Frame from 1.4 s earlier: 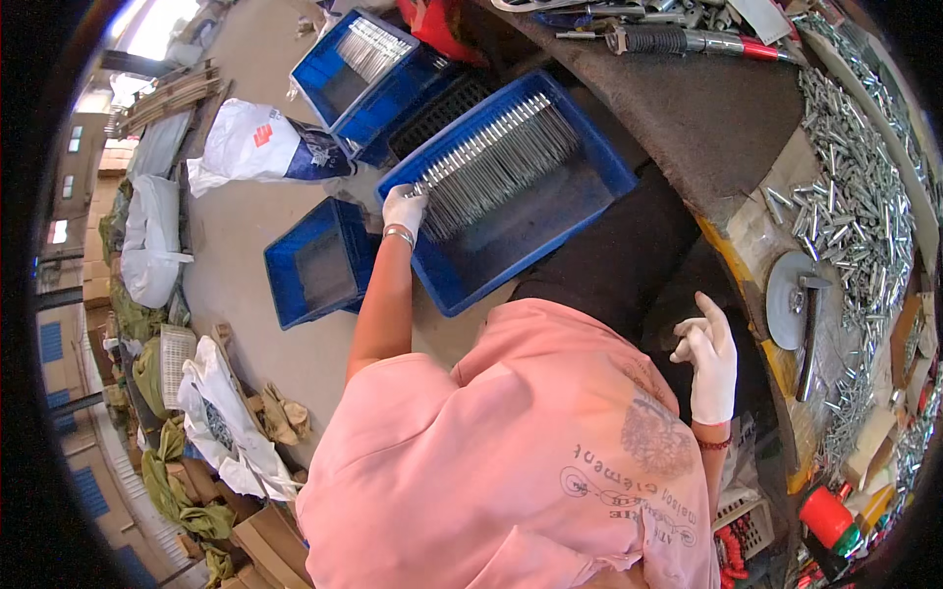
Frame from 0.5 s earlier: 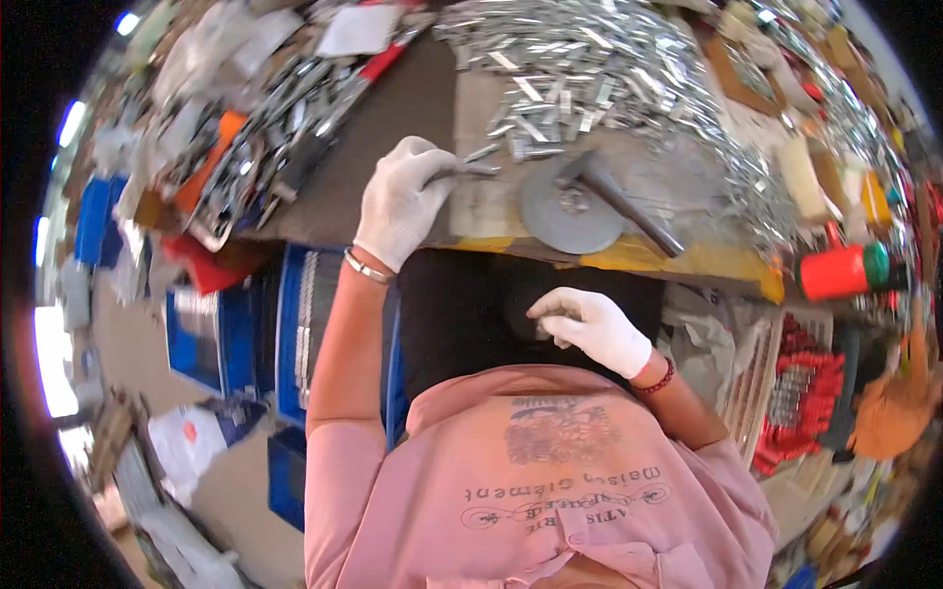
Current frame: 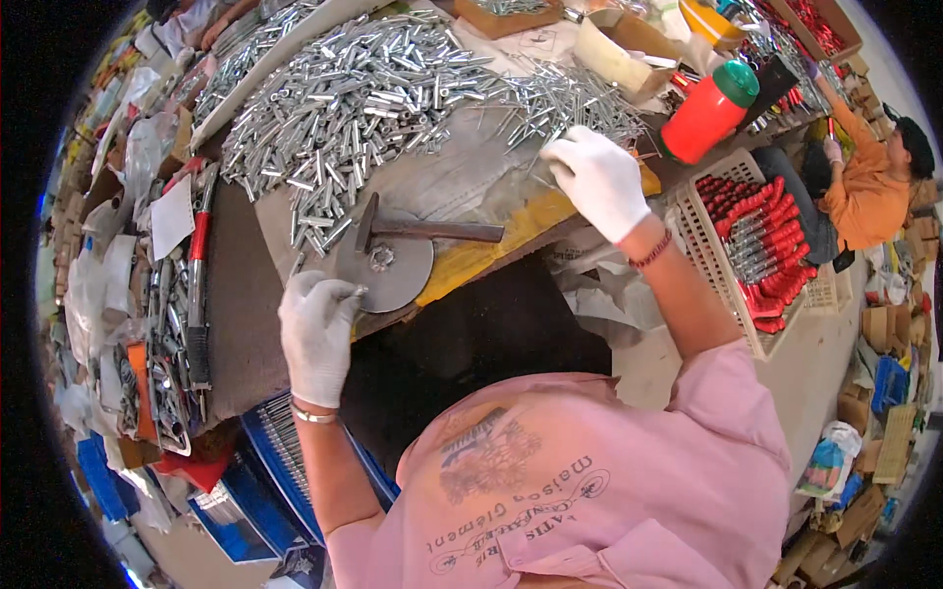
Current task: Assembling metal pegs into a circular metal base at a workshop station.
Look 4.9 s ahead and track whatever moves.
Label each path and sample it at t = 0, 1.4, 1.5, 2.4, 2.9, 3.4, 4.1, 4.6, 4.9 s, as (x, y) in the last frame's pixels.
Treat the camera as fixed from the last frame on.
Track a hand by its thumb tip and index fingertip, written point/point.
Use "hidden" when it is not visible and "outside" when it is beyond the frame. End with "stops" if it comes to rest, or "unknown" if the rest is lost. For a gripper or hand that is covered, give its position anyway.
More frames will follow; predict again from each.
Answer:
hammer with dark handle: (420, 228) (420, 228) (420, 228) (420, 228) (420, 228) (420, 228) (396, 226) (388, 285) (396, 245)
silver metal sleeve: (354, 292) (381, 293) stops
thin metal rod: hidden (398, 280) (396, 281) (411, 272) (396, 283) (403, 276) (412, 268) (422, 261) (408, 272)
left hand: (352, 303)/(347, 295) (375, 299)/(370, 291) stops
right hand: (557, 165)/(554, 160) (421, 265)/(420, 269) (418, 267)/(417, 270) (456, 139)/(459, 140) (401, 263)/(396, 259) (396, 277)/(392, 275) (437, 231)/(413, 208) (456, 285)/(410, 276) (437, 256)/(401, 236)

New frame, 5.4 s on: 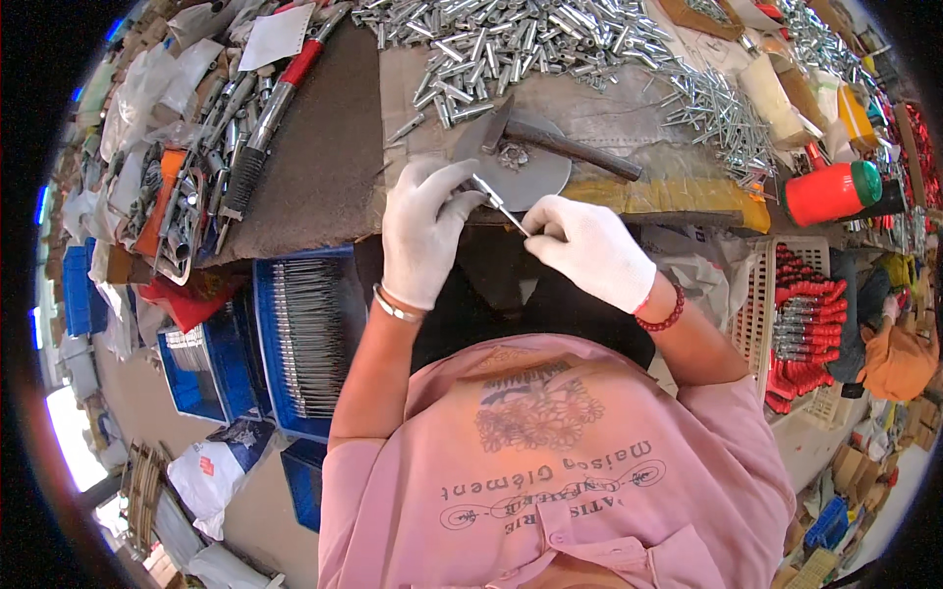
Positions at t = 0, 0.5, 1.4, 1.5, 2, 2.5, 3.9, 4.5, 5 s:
silver metal sleeve: (486, 190) (459, 209) (308, 388) (307, 386) hidden hidden hidden hidden hidden
thin metal rod: (516, 222) (487, 254) hidden hidden hidden hidden hidden hidden hidden
silver metal sleeve: hidden hidden hidden hidden hidden (469, 110) (486, 187) (491, 190) (489, 195)
left hand: (472, 197)/(471, 171) (469, 237)/(442, 199) (307, 389)/(302, 389) (304, 388)/(299, 389) (203, 329)/(207, 325) (456, 121)/(461, 107) (479, 194)/(479, 182) (477, 198)/(478, 185) (480, 202)/(479, 192)
right hand: (535, 239)/(535, 223) (496, 280)/(494, 260) (498, 273)/(478, 243) (502, 271)/(482, 243) (513, 267)/(495, 247) (553, 271)/(538, 248) (558, 187)/(552, 178) (552, 189)/(548, 188) (607, 118)/(606, 111)

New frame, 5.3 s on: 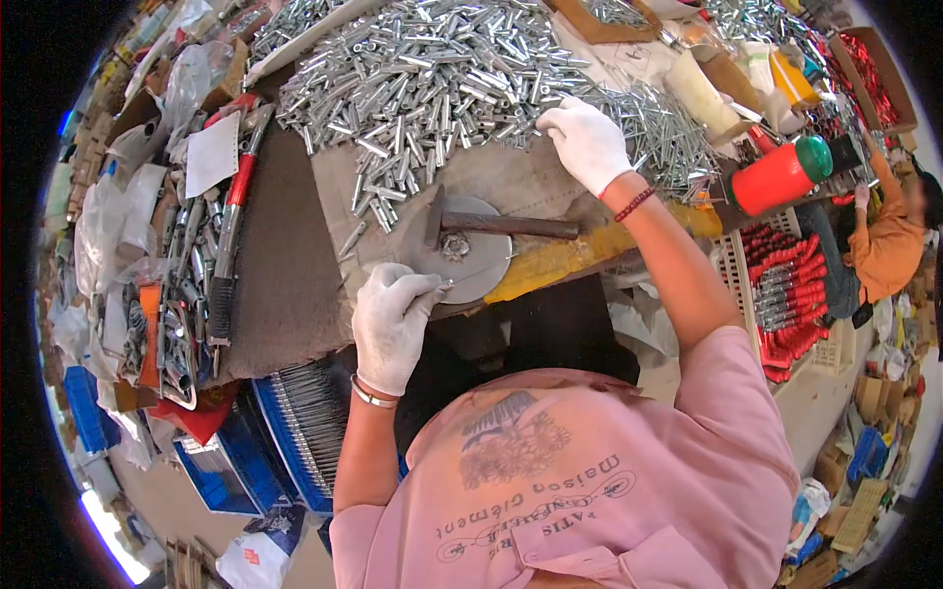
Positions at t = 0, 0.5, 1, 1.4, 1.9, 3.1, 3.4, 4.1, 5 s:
hammer with dark handle: (498, 224) (498, 224) (498, 224) (498, 224) (498, 224) (498, 224) (498, 224) (480, 237) (466, 227)
silver metal sleeve: (443, 286) (443, 288) (450, 280) (460, 266) (452, 259) (450, 275) (450, 276) stops
left hand: (437, 294)/(433, 285) (435, 294)/(432, 287) (437, 289)/(435, 284) (447, 277)/(446, 272) (446, 270)/(450, 268) (437, 283)/(433, 276) stops
right hand: (554, 129)/(549, 129) (555, 150)/(557, 147) (471, 258)/(473, 252) (473, 260)/(467, 260) (480, 241)/(471, 240) (468, 262)/(466, 259) (467, 266)/(465, 262) (529, 256)/(495, 223) (511, 250)/(491, 224)

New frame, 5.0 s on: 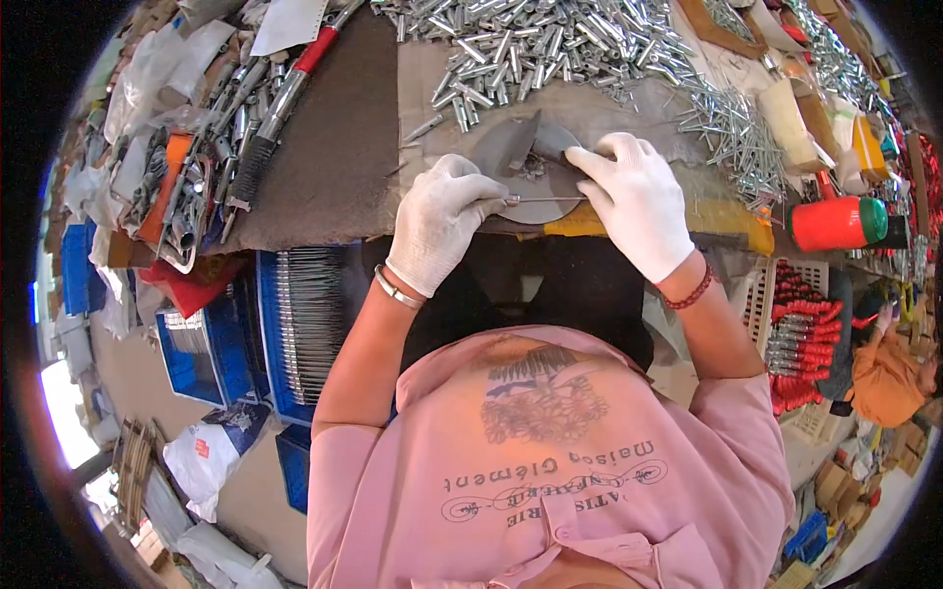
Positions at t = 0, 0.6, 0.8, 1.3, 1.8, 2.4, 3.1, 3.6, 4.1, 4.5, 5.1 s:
hammer with dark handle: (548, 150) (573, 153) stops
silver metal sleeve: (508, 200) (508, 199) (481, 213) (314, 345) (304, 389) (300, 387) hidden hidden hidden hidden hidden
thin metal rod: (553, 199) (525, 243) (504, 258) (349, 362) hidden hidden hidden hidden hidden hidden hidden
silver metal sleeve: hidden hidden hidden hidden hidden hidden hidden (432, 119) (496, 181) (520, 190) (507, 197)
thin metal rod: hidden hidden hidden hidden hidden hidden hidden hidden hidden (700, 133) (540, 195)
left hand: (499, 202)/(498, 193) (488, 234)/(472, 190) (481, 242)/(459, 203) (332, 355)/(315, 345) (300, 399)/(296, 399) (294, 397)/(295, 394) (239, 360)/(239, 357) (413, 134)/(407, 126) (476, 188)/(479, 178) (505, 197)/(504, 190) (498, 201)/(495, 192)
right hand: (584, 189)/(573, 156) (532, 273)/(530, 266) (513, 288)/(509, 276) (498, 285)/(474, 257) unknown

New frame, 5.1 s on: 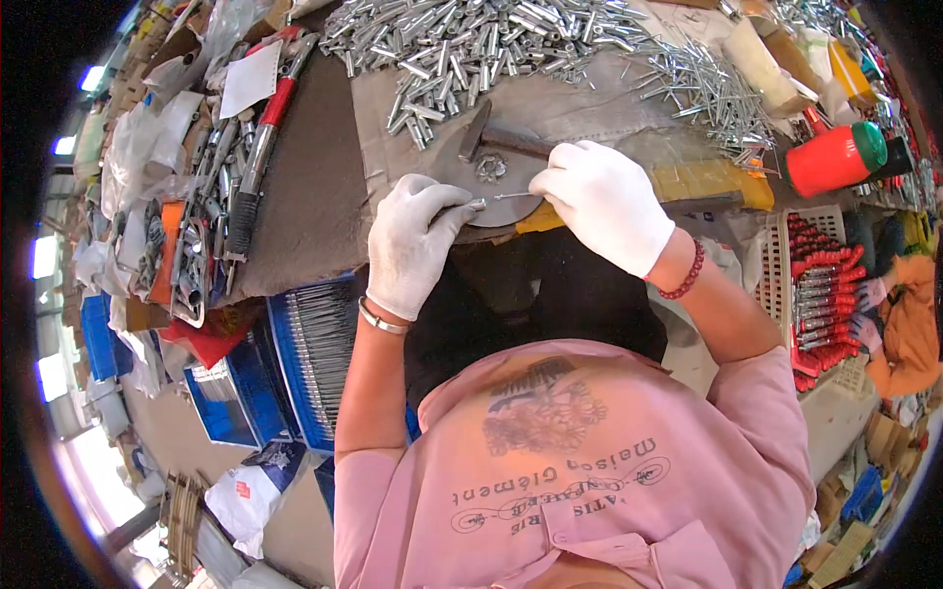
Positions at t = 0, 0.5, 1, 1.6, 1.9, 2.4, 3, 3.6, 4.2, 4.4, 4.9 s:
hammer with dark handle: (514, 141) (514, 141) (514, 141) (514, 141) (514, 141) (514, 141) (517, 140) (512, 196) (536, 157) stops
silver metal sleeve: (474, 205) (477, 204) (476, 206) (471, 203) (477, 211) (470, 200) (476, 202) (478, 206) (477, 214) (480, 208) (409, 251)
thin metal rod: (511, 196) (504, 197) (499, 201) (511, 199) (519, 198) hidden hidden (515, 202) (511, 231) (508, 246) (452, 301)
left hand: (468, 210)/(463, 202) (467, 207)/(464, 199) (468, 211)/(465, 204) (471, 218)/(468, 211) (478, 217)/(470, 212) (472, 214)/(470, 204) (471, 209)/(470, 205) (473, 216)/(470, 209) (466, 222)/(462, 205) (469, 236)/(455, 196) (423, 275)/(394, 244)
right hand: (555, 195)/(547, 193) (548, 196)/(539, 194) (532, 207)/(527, 203) (596, 86)/(597, 85) (567, 119)/(564, 116) (490, 199)/(456, 179) (553, 160)/(541, 137) (574, 225)/(530, 190) (536, 246)/(537, 234) (523, 274)/(519, 260) (495, 305)/(471, 267)

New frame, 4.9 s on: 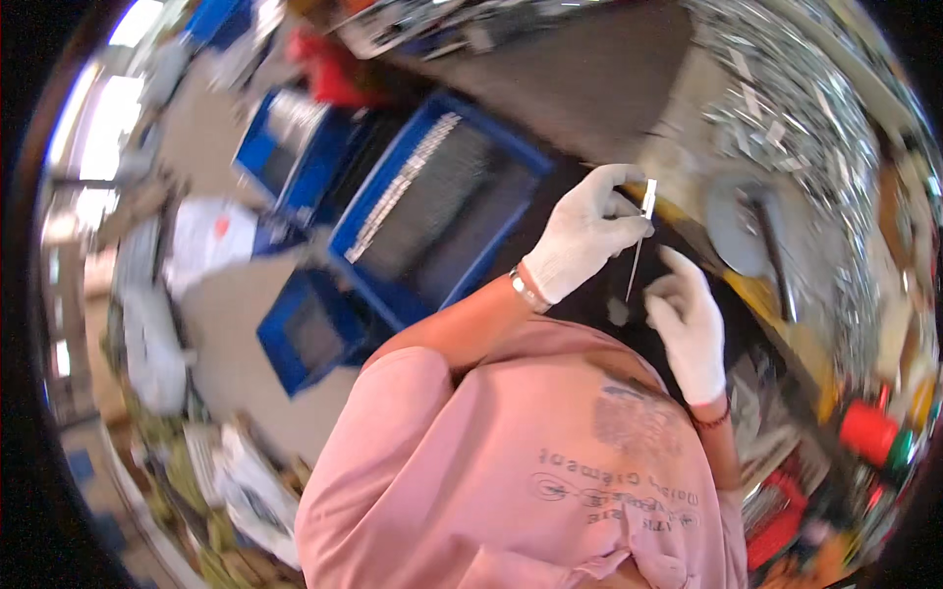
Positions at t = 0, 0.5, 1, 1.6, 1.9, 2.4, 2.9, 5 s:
silver metal sleeve: (648, 200) (361, 249) (376, 236) hidden hidden hidden hidden hidden
thin metal rod: (635, 267) (383, 267) hidden hidden hidden hidden hidden hidden
silver metal sleeve: hidden hidden hidden hidden hidden (708, 113) (680, 140) (712, 227)
left hand: (642, 227)/(632, 180) (358, 240)/(354, 243) (357, 237)/(356, 234) (390, 102)/(387, 98) (674, 110)/(679, 98) (682, 113)/(698, 102) (687, 151)/(698, 126) (705, 229)/(711, 223)
right hand: (654, 301)/(664, 257) (657, 289)/(655, 249) (664, 297)/(662, 260) (645, 298)/(640, 270) (666, 307)/(661, 282) (767, 341)/(777, 323) (839, 307)/(838, 304) (800, 248)/(802, 244)

